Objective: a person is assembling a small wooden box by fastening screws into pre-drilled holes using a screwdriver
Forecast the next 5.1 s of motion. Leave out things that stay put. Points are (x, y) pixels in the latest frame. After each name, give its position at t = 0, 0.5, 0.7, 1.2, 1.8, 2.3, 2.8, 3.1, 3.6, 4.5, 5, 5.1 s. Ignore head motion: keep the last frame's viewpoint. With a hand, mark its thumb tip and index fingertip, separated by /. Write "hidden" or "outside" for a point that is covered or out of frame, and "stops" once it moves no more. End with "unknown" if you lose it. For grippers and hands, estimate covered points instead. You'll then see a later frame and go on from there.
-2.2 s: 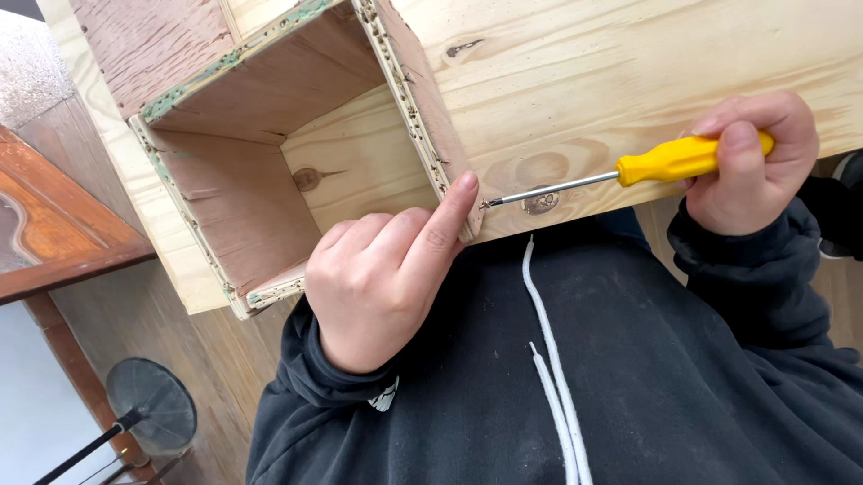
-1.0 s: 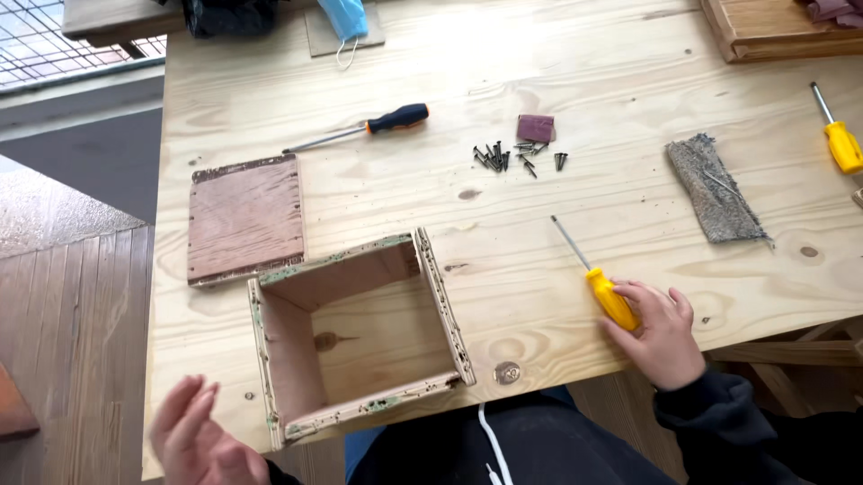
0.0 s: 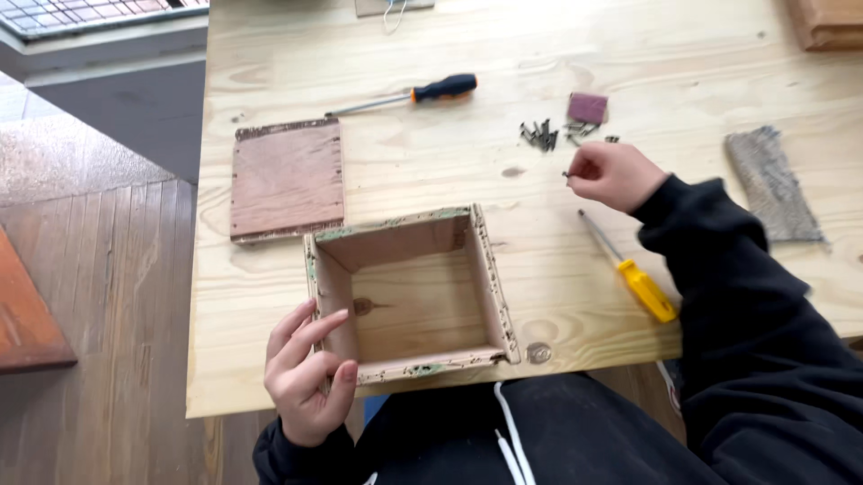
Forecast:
yellow-handled screwdriver: (635, 276) (635, 276) (635, 276) (635, 276) (635, 276) (635, 276) (635, 276) (635, 276) (640, 274) (637, 350) (654, 365) (658, 364)
open plywood box: (409, 294) (439, 288) (441, 289) (440, 292) (435, 290) (438, 282) (459, 277) (462, 277) (454, 283) stops
black screw: (566, 175) (554, 330) (549, 348) (548, 354) (542, 354) (535, 353) (544, 349) stops
left hand: (347, 349)/(342, 372) (497, 387)/(479, 356) (526, 368)/(533, 332) (531, 356)/(536, 329) (528, 357)/(534, 330) (522, 347)/(532, 326) (532, 350)/(536, 325) (529, 346)/(536, 324) (530, 360)/(538, 333) (524, 343)/(532, 328) stops
right hand: (581, 176)/(583, 177) (552, 337)/(566, 327) (541, 350)/(548, 344) (534, 357)/(544, 351) (533, 356)/(543, 351) (531, 360)/(538, 351) (536, 357)/(539, 362) (535, 344)/(555, 363) (638, 301)/(659, 272) (683, 340)/(684, 335) (712, 366)/(706, 363) (720, 362)/(711, 355)

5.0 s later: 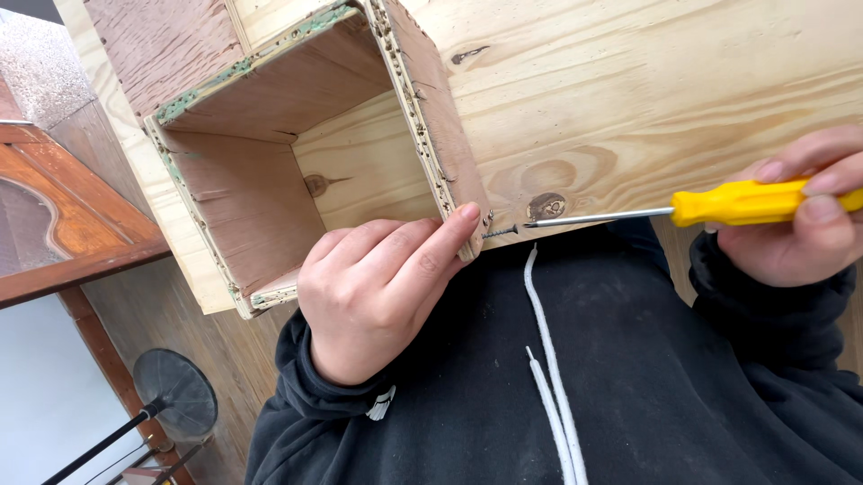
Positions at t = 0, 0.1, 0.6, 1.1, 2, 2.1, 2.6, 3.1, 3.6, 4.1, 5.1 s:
yellow-handled screwdriver: (712, 206) (720, 203) (705, 201) (704, 195) (703, 188) (706, 181) (700, 179) (701, 174) (703, 177) (710, 186) (723, 202)
open plywood box: (318, 155) (319, 154) (319, 151) (319, 155) (302, 166) (301, 168) (298, 166) (298, 165) (297, 167) (289, 172) (286, 176)
left hand: (461, 229)/(467, 210) (461, 231)/(467, 208) (461, 227)/(467, 208) (460, 228)/(467, 208) (453, 220)/(465, 208) (455, 220)/(466, 210) (453, 222)/(466, 211) (452, 218)/(465, 208) (453, 222)/(465, 210) (447, 227)/(459, 216) (441, 228)/(458, 215)
right hand: (819, 199)/(811, 193) (840, 190)/(826, 177) (818, 177)/(807, 172) (831, 191)/(810, 155) (809, 192)/(775, 134) outside/(789, 146) (834, 156)/(777, 125) (846, 185)/(779, 137) (820, 162)/(779, 120) unknown

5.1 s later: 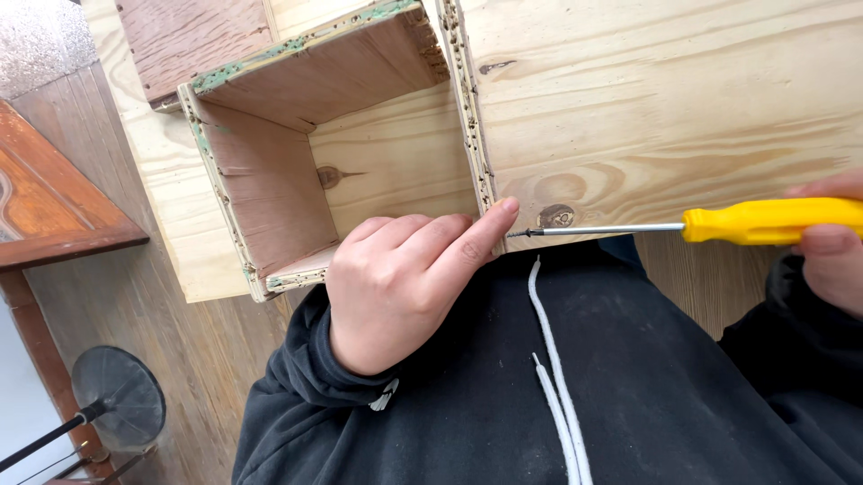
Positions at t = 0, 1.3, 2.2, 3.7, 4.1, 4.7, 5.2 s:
yellow-handled screwdriver: (720, 225) (702, 226) (712, 214) (711, 230) (698, 241) (702, 207) (708, 202)
right hand: (827, 234)/(810, 181) (704, 260)/(712, 192) (692, 233)/(718, 194) (714, 237)/(717, 197) (723, 271)/(710, 229) outside outside

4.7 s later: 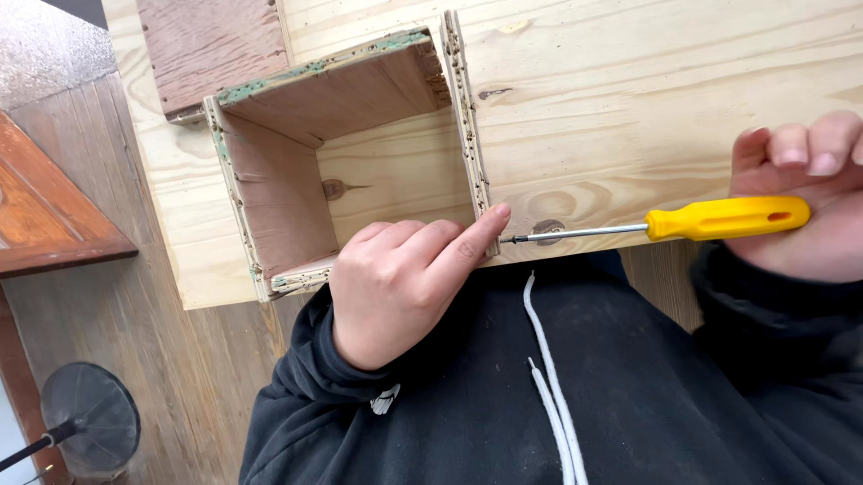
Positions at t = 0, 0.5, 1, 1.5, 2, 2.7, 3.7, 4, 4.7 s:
right hand: (858, 152)/(833, 160) (817, 221)/(829, 191) (772, 241)/(760, 208) (779, 257)/(741, 211) (781, 239)/(750, 202) (743, 255)/(752, 208) (762, 240)/(741, 205) (743, 237)/(755, 196) (721, 260)/(765, 207)

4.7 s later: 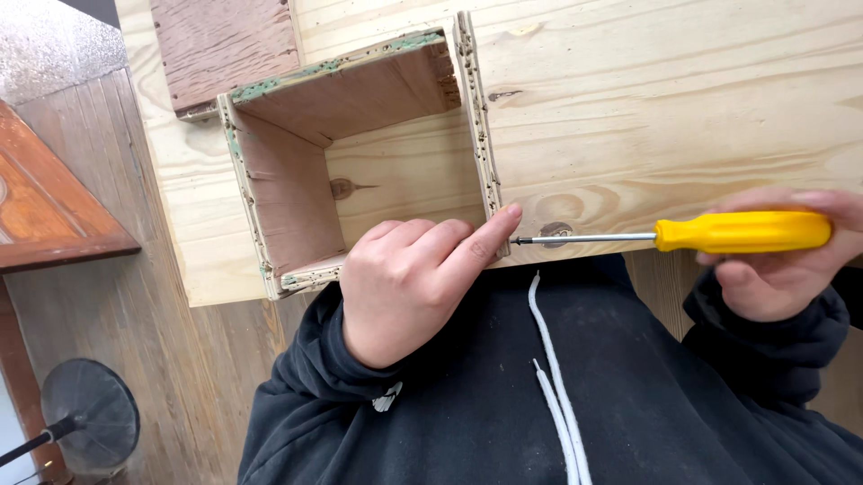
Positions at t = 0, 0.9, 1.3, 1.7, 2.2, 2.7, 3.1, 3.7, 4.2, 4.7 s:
yellow-handled screwdriver: (689, 234) (674, 226) (656, 221) (674, 237) (670, 233) (656, 207) (680, 246) (659, 219) (658, 223) (656, 231)
black screw: (515, 241) (513, 241) (506, 239) (503, 235) (503, 234) (503, 227) (504, 232) (502, 231) (501, 232) (496, 236)
left hand: (478, 220)/(512, 207) (485, 228)/(506, 211) (479, 228)/(508, 211) (481, 226)/(507, 209) (491, 224)/(513, 206) (497, 224)/(515, 202) (495, 224)/(510, 200) (495, 222)/(510, 200) (495, 223)/(513, 201) (487, 224)/(506, 202)
right hand: (735, 260)/(779, 207) (745, 239)/(750, 194) (732, 209)/(720, 193) (718, 246)/(734, 213) (726, 234)/(720, 219) (697, 208)/(710, 177) (696, 279)/(735, 224) (668, 238)/(675, 213) (671, 252)/(672, 224) (664, 255)/(672, 230)

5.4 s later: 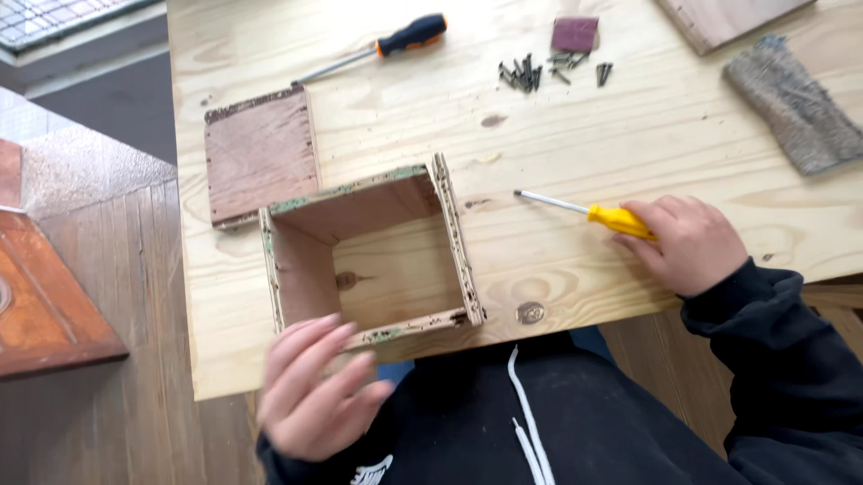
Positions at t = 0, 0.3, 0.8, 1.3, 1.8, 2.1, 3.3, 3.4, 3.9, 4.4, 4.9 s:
yellow-handled screwdriver: (604, 217) (600, 214) (600, 214) (600, 214) (600, 214) (600, 214) (616, 297) (612, 302) (606, 307) (629, 305) (626, 284)
open plywood box: (369, 259) (373, 262) (361, 252) (370, 248) (389, 253) (382, 253) (377, 252) (377, 251) (376, 251) (371, 254) (367, 257)
black screw: hidden hidden hidden (575, 228) (508, 311) (499, 310) (494, 314) (494, 314) (493, 315) (489, 314) (485, 317)
left hand: (399, 386)/(381, 360) (351, 405)/(347, 342) (335, 388)/(344, 339) (406, 359)/(386, 325) (495, 319)/(463, 307) (493, 316)/(460, 307) (485, 323)/(452, 313) stops
right hand: (619, 235)/(628, 203) (593, 212)/(603, 177) (556, 83)/(566, 77) (561, 243)/(559, 223) (506, 314)/(517, 306) (492, 315)/(502, 305) (650, 304)/(643, 282) (644, 307)/(639, 284) (637, 314)/(633, 290) (667, 318)/(658, 288) (703, 280)/(674, 252)

